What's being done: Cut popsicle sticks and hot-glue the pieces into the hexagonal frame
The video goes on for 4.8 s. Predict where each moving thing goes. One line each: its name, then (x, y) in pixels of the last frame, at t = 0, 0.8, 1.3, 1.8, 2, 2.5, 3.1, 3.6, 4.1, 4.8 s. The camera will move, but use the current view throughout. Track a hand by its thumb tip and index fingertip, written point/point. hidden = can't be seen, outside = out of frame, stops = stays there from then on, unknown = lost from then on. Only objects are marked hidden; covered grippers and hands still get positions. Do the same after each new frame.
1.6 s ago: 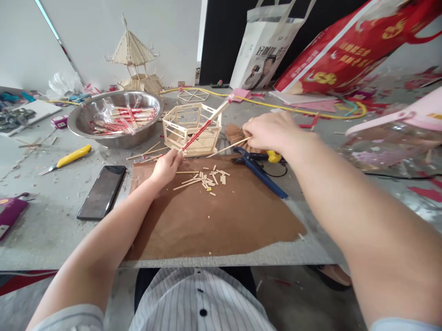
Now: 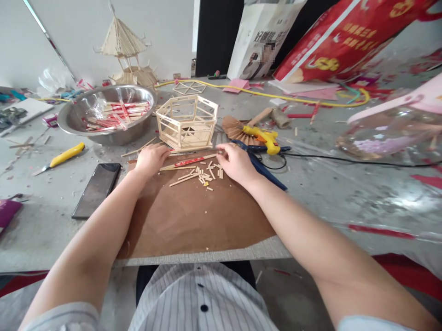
left hand: (169, 153)/(168, 154) (169, 151)/(171, 151) (172, 150)/(173, 150) (172, 150)/(176, 148) (172, 150)/(176, 148) (174, 149)/(175, 148) (173, 148)/(179, 144) (174, 148)/(178, 145) stops
right hand: (219, 155)/(214, 149) (211, 160)/(214, 136) (210, 161)/(213, 136) (209, 161)/(213, 138) (209, 162)/(213, 138) (209, 162)/(212, 139) stops

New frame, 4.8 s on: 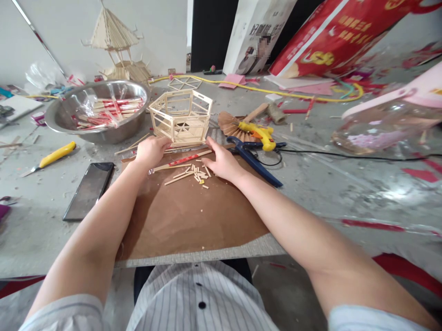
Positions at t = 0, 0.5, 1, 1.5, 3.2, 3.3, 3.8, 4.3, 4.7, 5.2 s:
long bare wooden stick: (180, 150) (179, 149) (179, 149) (179, 149) (187, 116) (189, 117) (197, 108) (221, 115) (223, 118) (224, 121)
blue cutting pliers: (250, 158) (250, 158) (248, 155) (245, 152) (246, 127) (248, 129) (228, 138) (212, 151) stops
left hand: (168, 145)/(169, 145) (167, 146)/(168, 146) (170, 145)/(168, 146) (170, 145)/(168, 146) (180, 139)/(184, 144) (183, 140)/(186, 146) (186, 136)/(186, 143) (201, 145)/(195, 156) (203, 147)/(193, 159) (197, 151)/(196, 158)
right hand: (203, 160)/(204, 137) (204, 160)/(203, 137) (226, 150)/(223, 151) (238, 161)/(246, 153) (226, 152)/(207, 149) (226, 157)/(203, 152) (228, 148)/(227, 136) (214, 161)/(213, 149) (208, 162)/(211, 153) (205, 162)/(213, 154)

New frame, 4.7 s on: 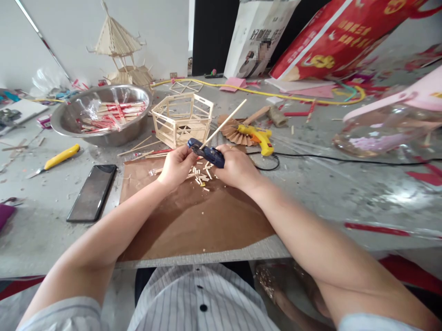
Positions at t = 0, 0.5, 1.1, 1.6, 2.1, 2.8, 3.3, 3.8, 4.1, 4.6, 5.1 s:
long bare wooden stick: (222, 126) (220, 127) (213, 130) (208, 142) (204, 140) (199, 159) stops
blue cutting pliers: (211, 155) (212, 156) (210, 157) (211, 167) (215, 168) (221, 170) (225, 179) stops
yellow hot glue gun: (258, 136) (258, 136) (258, 136) (258, 136) (258, 136) (258, 136) (255, 133) (273, 106) (259, 112) (235, 126) (232, 133)
left hand: (205, 151)/(195, 162) (198, 154)/(197, 161) (197, 153)/(200, 158) (194, 160)/(195, 163) (190, 158)/(190, 162) (188, 158)/(189, 156) (189, 162)/(190, 162) (185, 154)/(185, 157) (188, 158)/(186, 160) (188, 155)/(187, 160) (189, 153)/(186, 164)
right hand: (209, 165)/(212, 156) (206, 165)/(214, 157) (209, 167)/(212, 161) (200, 156)/(215, 182) (201, 156)/(216, 181) (216, 178)/(226, 165) (247, 135)/(250, 134) (272, 114)/(272, 115) (240, 131)/(241, 129) (224, 142)/(225, 143) (218, 146)/(225, 149)

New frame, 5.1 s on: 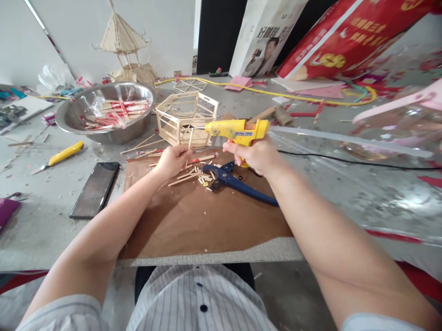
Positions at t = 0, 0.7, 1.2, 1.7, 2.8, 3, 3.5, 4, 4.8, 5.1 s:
short cut wooden stick piece: (191, 141) (192, 141) (192, 141) (193, 142) (192, 142) (192, 142) (190, 143) (182, 141) stops
yellow hot glue gun: (238, 131) (235, 132) (235, 132) (236, 132) (235, 134) (235, 134) (232, 135) (235, 134) (222, 146) (223, 146)
left hand: (192, 151)/(189, 163) (195, 152)/(192, 163) (194, 152)/(192, 163) (192, 153)/(188, 163) (190, 153)/(187, 159) (190, 154)/(187, 158) (190, 154)/(185, 157) (188, 143)/(184, 151) (181, 135)/(178, 143) (181, 134)/(177, 143)
right hand: (222, 145)/(229, 148) (220, 146)/(226, 150) (221, 146)/(227, 149) (222, 145)/(229, 148) (221, 147)/(231, 151) (220, 147)/(230, 151) (219, 149)/(228, 151) (220, 148)/(229, 151) (213, 163)/(214, 161) (214, 163)/(215, 161)

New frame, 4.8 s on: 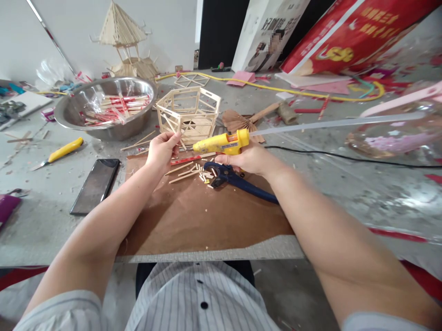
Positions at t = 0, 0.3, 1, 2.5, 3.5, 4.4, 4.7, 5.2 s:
short cut wooden stick piece: (180, 139) (180, 139) (180, 138) hidden hidden (188, 144) stops
yellow hot glue gun: (224, 143) (225, 142) (226, 141) (263, 133) (267, 135) stops
left hand: (182, 131)/(178, 139) (182, 130)/(178, 139) (180, 129)/(174, 138) (182, 147)/(187, 146) (164, 138)/(170, 136) (171, 148)/(179, 139) stops
right hand: (214, 160)/(215, 157) (215, 160)/(217, 158) (216, 158)/(219, 157) (268, 125)/(272, 135) (207, 143)/(204, 145) (202, 139)/(197, 141) (205, 138)/(197, 138) (203, 137)/(198, 142)

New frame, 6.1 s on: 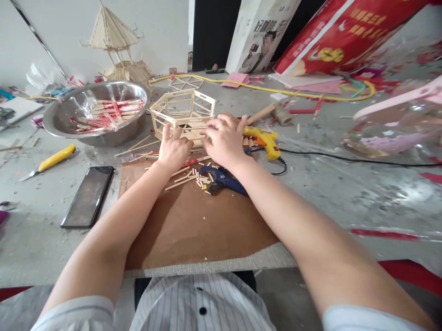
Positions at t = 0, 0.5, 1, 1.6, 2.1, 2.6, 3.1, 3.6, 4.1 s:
left hand: (189, 145)/(191, 151) (188, 145)/(190, 150) (187, 145)/(190, 151) (186, 144)/(189, 150) (186, 145)/(191, 150) (185, 146)/(189, 148) (159, 143)/(161, 146) (161, 145)/(165, 144) (154, 138)/(157, 129)
right hand: (205, 136)/(198, 134) (218, 144)/(209, 142) (216, 147)/(208, 143) (212, 143)/(202, 139) (212, 145)/(200, 139) (210, 145)/(201, 140) (212, 146)/(207, 146) (213, 146)/(209, 146) (209, 120)/(200, 119)

